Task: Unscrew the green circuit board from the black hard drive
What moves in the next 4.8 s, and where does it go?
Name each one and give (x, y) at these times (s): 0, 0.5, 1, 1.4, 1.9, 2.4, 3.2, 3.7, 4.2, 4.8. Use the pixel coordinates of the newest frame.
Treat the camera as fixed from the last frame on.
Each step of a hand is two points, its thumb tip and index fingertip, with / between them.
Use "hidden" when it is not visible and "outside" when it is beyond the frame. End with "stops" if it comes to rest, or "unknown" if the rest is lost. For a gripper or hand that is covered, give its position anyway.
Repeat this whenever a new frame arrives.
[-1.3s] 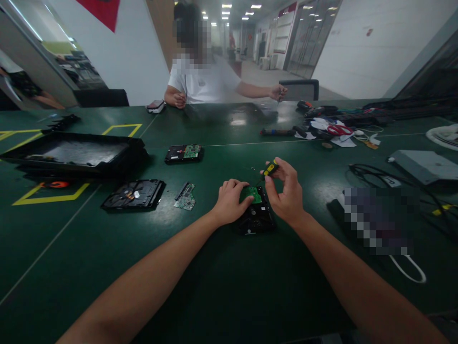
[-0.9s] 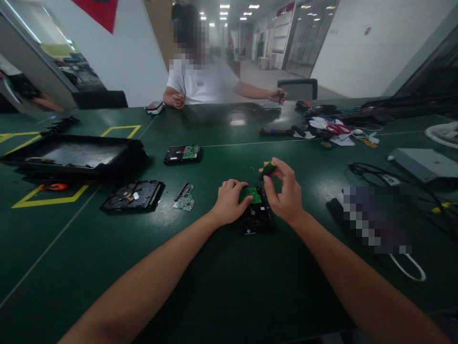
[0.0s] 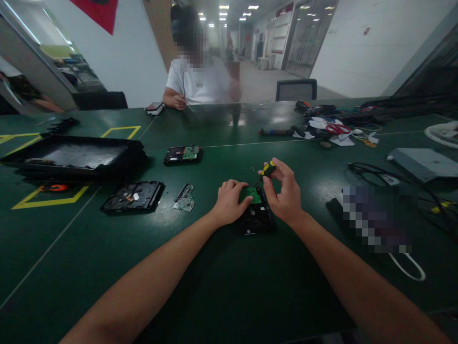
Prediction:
right hand: (265, 181)/(274, 159) (263, 181)/(276, 161) (264, 182)/(273, 160) (265, 180)/(273, 159) (264, 181)/(274, 160) (266, 181)/(274, 159) (260, 164)/(253, 162) (266, 168)/(257, 167) (261, 168)/(254, 165) (261, 170)/(254, 168)

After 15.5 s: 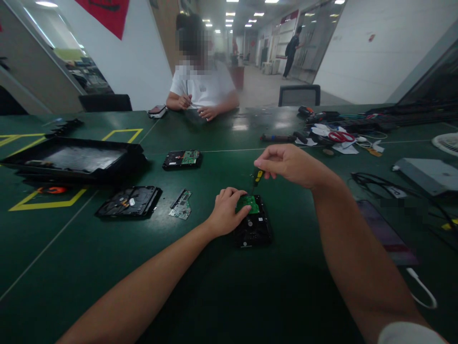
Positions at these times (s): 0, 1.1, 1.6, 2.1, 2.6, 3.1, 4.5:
right hand: (253, 164)/(259, 167) (253, 164)/(253, 166) (253, 166)/(247, 170) (252, 165)/(251, 169) (253, 167)/(249, 170) stops

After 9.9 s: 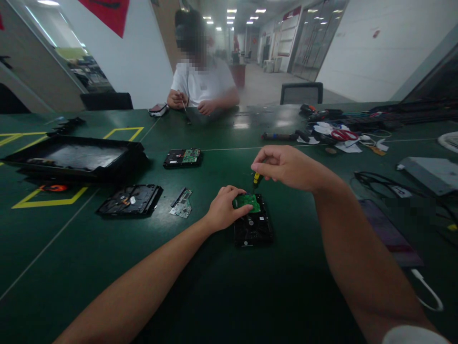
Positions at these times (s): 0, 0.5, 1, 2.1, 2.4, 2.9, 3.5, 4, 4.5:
right hand: (251, 168)/(256, 169) (253, 165)/(248, 172) (252, 164)/(255, 169) (252, 163)/(251, 171) (250, 166)/(246, 170) (244, 171)/(245, 180) (252, 166)/(253, 171) (259, 165)/(254, 169) (261, 163)/(251, 169)

